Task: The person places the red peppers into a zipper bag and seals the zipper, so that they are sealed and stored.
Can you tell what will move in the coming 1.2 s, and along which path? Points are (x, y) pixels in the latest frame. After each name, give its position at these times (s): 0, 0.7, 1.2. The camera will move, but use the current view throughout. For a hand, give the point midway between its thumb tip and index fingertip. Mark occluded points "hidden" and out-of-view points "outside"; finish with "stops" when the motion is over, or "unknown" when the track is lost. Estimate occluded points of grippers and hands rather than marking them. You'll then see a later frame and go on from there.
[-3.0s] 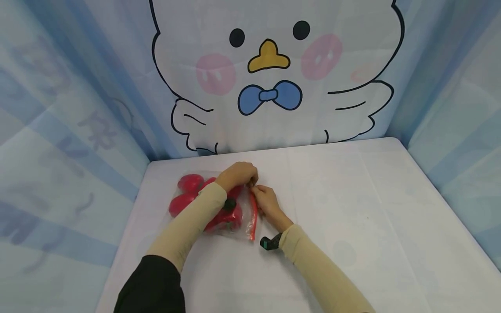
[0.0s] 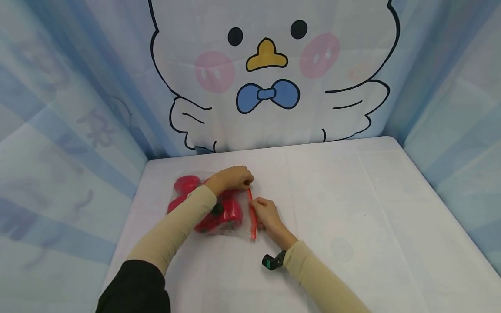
right hand: (253, 205) (253, 212) (254, 218)

